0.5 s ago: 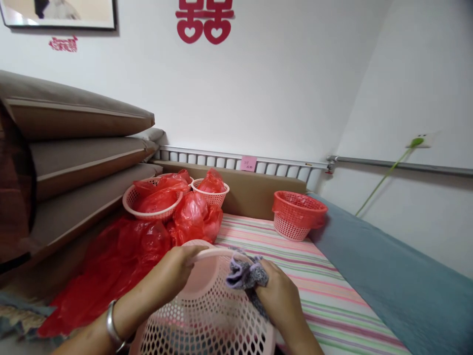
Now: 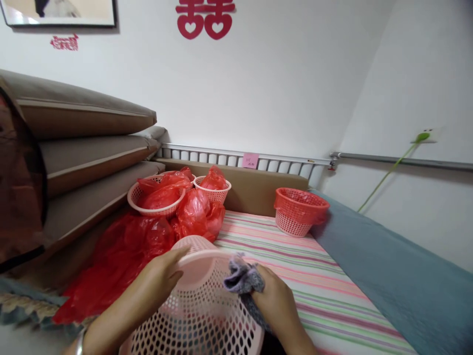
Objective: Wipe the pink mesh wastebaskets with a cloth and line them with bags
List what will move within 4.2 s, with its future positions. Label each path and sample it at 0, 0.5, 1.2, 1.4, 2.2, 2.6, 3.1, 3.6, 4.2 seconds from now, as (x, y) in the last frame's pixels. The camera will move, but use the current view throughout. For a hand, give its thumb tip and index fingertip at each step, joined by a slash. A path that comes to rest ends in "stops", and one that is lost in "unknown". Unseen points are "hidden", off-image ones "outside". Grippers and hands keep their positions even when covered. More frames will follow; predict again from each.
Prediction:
pink mesh wastebasket: (196, 304) (204, 303) (199, 309) (202, 308) (188, 313) (211, 319) (204, 297) (202, 297) (218, 305)
gray cloth with purple trim: (245, 281) (247, 267) (234, 273) (236, 272) (234, 292) (242, 272) (258, 285) (253, 281) (256, 266)
left hand: (181, 271)/(192, 247) (198, 253)/(214, 246) unknown
right hand: (256, 286)/(248, 277) (256, 264)/(254, 264) (249, 276)/(245, 273) (250, 273)/(248, 271) (249, 293)/(244, 289) (253, 269)/(253, 270) (261, 282)/(259, 276) (258, 277)/(255, 273) (262, 263)/(261, 258)

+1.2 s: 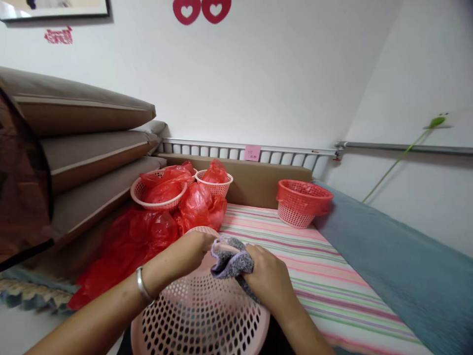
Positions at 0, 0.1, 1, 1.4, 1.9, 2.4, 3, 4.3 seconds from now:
pink mesh wastebasket: (201, 296) (204, 295) (191, 299) (213, 304) (206, 285) (204, 285) (220, 291) (213, 285)
gray cloth with purple trim: (234, 262) (237, 261) (235, 280) (242, 261) (258, 273) (254, 270) (257, 255) (256, 256)
right hand: (249, 264)/(246, 262) (251, 262)/(248, 260) (249, 281)/(245, 277) (254, 258)/(253, 259) (262, 270)/(259, 264) (258, 265)/(255, 262) (262, 252)/(261, 248) (260, 255)/(259, 249)

